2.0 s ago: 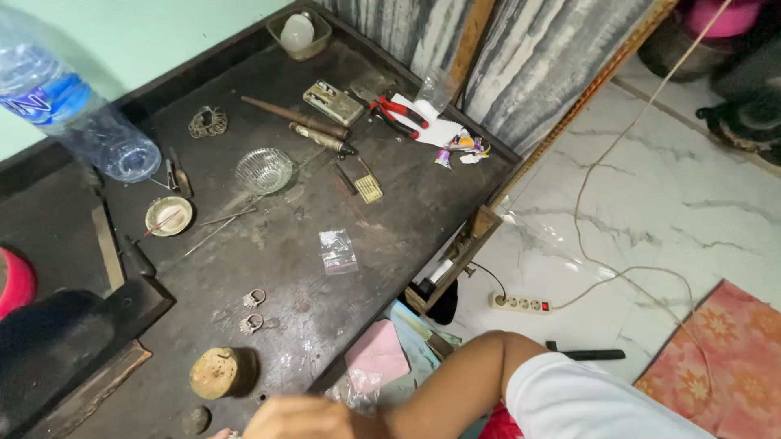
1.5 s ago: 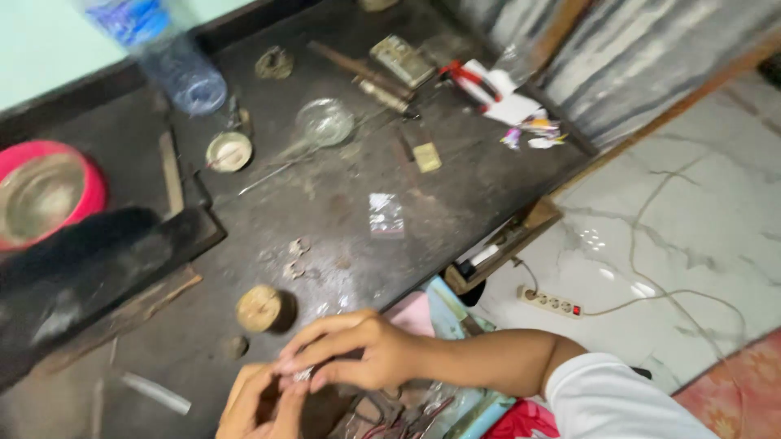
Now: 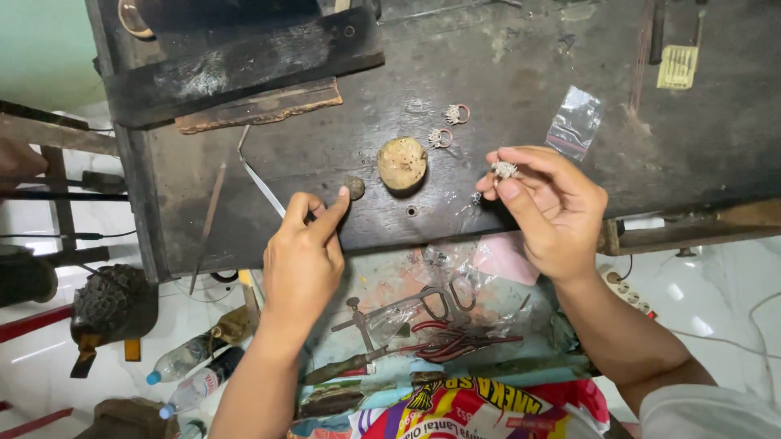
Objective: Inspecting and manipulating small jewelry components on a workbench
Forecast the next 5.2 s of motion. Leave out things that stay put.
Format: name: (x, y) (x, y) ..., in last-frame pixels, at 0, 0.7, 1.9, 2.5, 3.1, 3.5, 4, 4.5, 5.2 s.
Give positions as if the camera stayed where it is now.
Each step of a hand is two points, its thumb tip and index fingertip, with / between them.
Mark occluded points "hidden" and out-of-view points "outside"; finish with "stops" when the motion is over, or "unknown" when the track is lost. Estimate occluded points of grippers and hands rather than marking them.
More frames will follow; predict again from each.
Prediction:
left hand: (327, 221)/(346, 201) (432, 218)/(441, 206) (423, 220)/(433, 204) stops
right hand: (505, 183)/(507, 154) (506, 172)/(512, 140) (499, 173)/(501, 144) (497, 174)/(496, 146) (495, 175)/(494, 147) (494, 174)/(494, 149) (495, 174)/(495, 149) (495, 177)/(494, 149) (482, 191)/(490, 160)

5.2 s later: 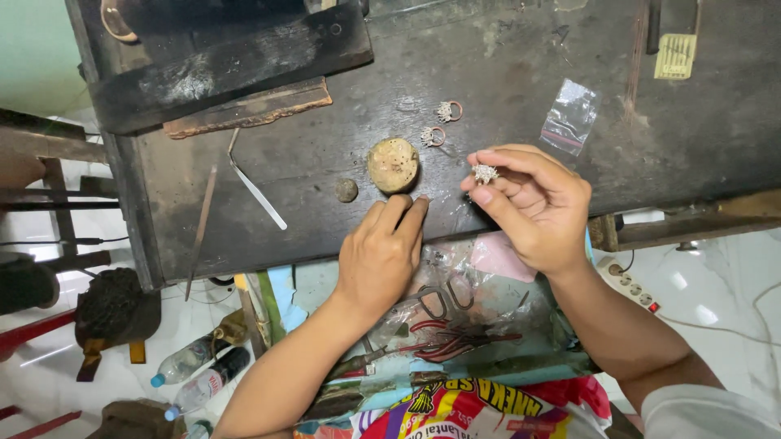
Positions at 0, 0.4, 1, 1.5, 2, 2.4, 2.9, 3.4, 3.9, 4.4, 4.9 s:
silver flower cluster ring: (484, 173) (485, 191) (473, 193) (461, 220) (454, 239) (452, 240) (451, 240) (450, 238) stops
left hand: (417, 218)/(426, 204) (418, 219)/(424, 206) (411, 218)/(425, 208) (410, 249)/(424, 236) (414, 261)/(433, 251) (410, 259)/(432, 250) (407, 258)/(429, 252) (406, 255)/(430, 247) (404, 255)/(430, 247) (407, 254)/(430, 247) (404, 251)/(423, 241)
right hand: (475, 190)/(483, 158) (480, 210)/(497, 176) (464, 222)/(477, 179) (451, 240)/(465, 211) (446, 254)/(461, 231) (447, 257)/(460, 233) (446, 256)/(458, 233) (443, 254)/(455, 232) (443, 254)/(452, 231) (440, 252)/(450, 229) (447, 248)/(456, 221)

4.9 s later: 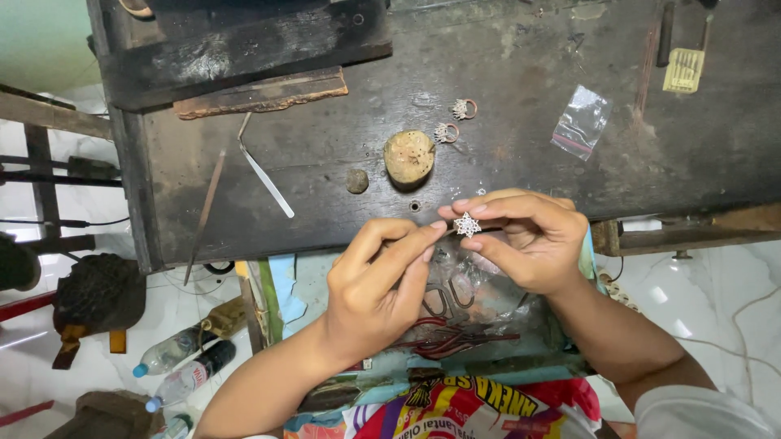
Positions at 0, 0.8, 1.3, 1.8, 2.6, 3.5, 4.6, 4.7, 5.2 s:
silver flower cluster ring: (466, 226) (469, 179) (466, 184) (466, 190) (465, 201) (464, 207) (470, 172) (469, 173) (465, 182)
left hand: (423, 240)/(444, 230) (419, 220)/(436, 207) (422, 216)/(437, 201) (428, 214)/(444, 200) (434, 223)/(449, 213) (438, 220)/(451, 214) (422, 209)/(427, 194) stops
right hand: (463, 240)/(472, 214) (468, 190)/(478, 147) (460, 190)/(464, 174) (461, 201)/(467, 176) (462, 213)/(470, 188) (456, 219)/(467, 197) (469, 184)/(474, 162) (467, 182)/(469, 163) (465, 179)/(454, 175)

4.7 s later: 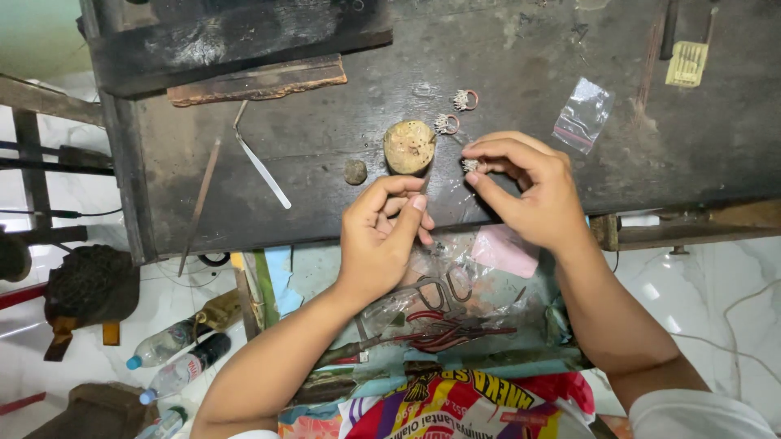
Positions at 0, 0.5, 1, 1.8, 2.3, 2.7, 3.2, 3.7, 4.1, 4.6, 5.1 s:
silver flower cluster ring: (470, 165) (467, 174) (467, 174) (499, 148) (503, 145) (504, 145) (505, 152) (479, 196) (470, 208) (467, 213) (465, 213)
left hand: (419, 200)/(424, 186) (422, 201)/(429, 187) (426, 203)/(433, 189) (442, 209)/(454, 197) (442, 205)/(455, 191) (442, 206)/(455, 191) (442, 205)/(456, 190) (428, 227)/(449, 218) stops
right hand: (468, 175)/(470, 155) (466, 172)/(455, 167) (468, 172)/(456, 167) (508, 156)/(507, 133) (509, 154)/(508, 129) (506, 158)/(512, 132) (506, 164)/(508, 136) (472, 208)/(486, 183) (460, 223)/(473, 199) (459, 226)/(470, 206) (457, 226)/(468, 206)

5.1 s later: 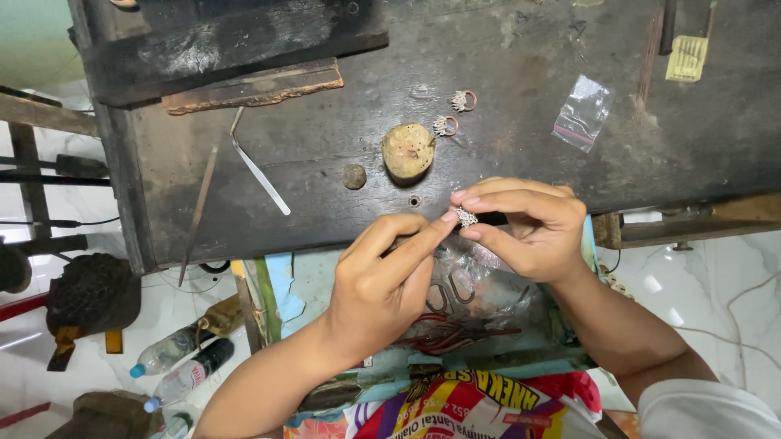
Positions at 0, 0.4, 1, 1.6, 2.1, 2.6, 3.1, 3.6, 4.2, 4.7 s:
silver flower cluster ring: (466, 217) (465, 217) (461, 221) (463, 228) (466, 233) (467, 232) (462, 233) (462, 235) (461, 242) (459, 242)
thin reddish pick tool: hidden hidden hidden hidden hidden hidden (326, 234) (316, 243) (316, 248) (318, 250)
left hand: (424, 233)/(451, 223) (422, 232)/(451, 224) (422, 244)/(449, 224) (422, 234)/(448, 231) (432, 236)/(451, 223) (432, 235)/(449, 235) (429, 243)/(448, 237) (431, 262)/(449, 239) (433, 257)/(447, 244) (425, 246)/(447, 247)
right hand: (459, 230)/(469, 210) (458, 229)/(468, 209) (454, 233)/(462, 212) (458, 242)/(463, 216) (461, 247)/(466, 218) (462, 247)/(473, 219) (461, 244)/(474, 224) (463, 245)/(473, 229) (461, 250)/(470, 237) (463, 251)/(472, 238)

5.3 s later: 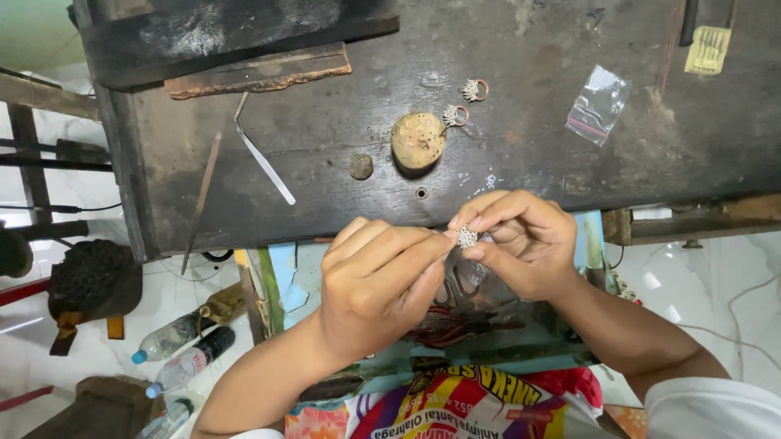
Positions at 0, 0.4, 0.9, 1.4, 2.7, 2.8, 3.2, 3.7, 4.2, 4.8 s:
silver flower cluster ring: (465, 237) (464, 237) (465, 243) (465, 244) (474, 252) (476, 255) (480, 261) (483, 267) (481, 265) (473, 260)
left hand: (431, 240)/(450, 246) (435, 239)/(454, 245) (439, 249)/(457, 252) (440, 251)/(455, 259) (455, 256)/(463, 251) (460, 261)/(464, 254) (466, 266)/(466, 259) (467, 264)/(471, 257) (465, 260)/(472, 254) (454, 254)/(461, 248)
right hand: (465, 251)/(475, 231) (464, 246)/(474, 231) (465, 251)/(474, 237) (464, 252)/(476, 239) (469, 262)/(478, 240) (474, 268)/(480, 244) (484, 275)/(484, 251) (471, 286)/(492, 246) (466, 286)/(490, 247) (461, 281)/(491, 247)

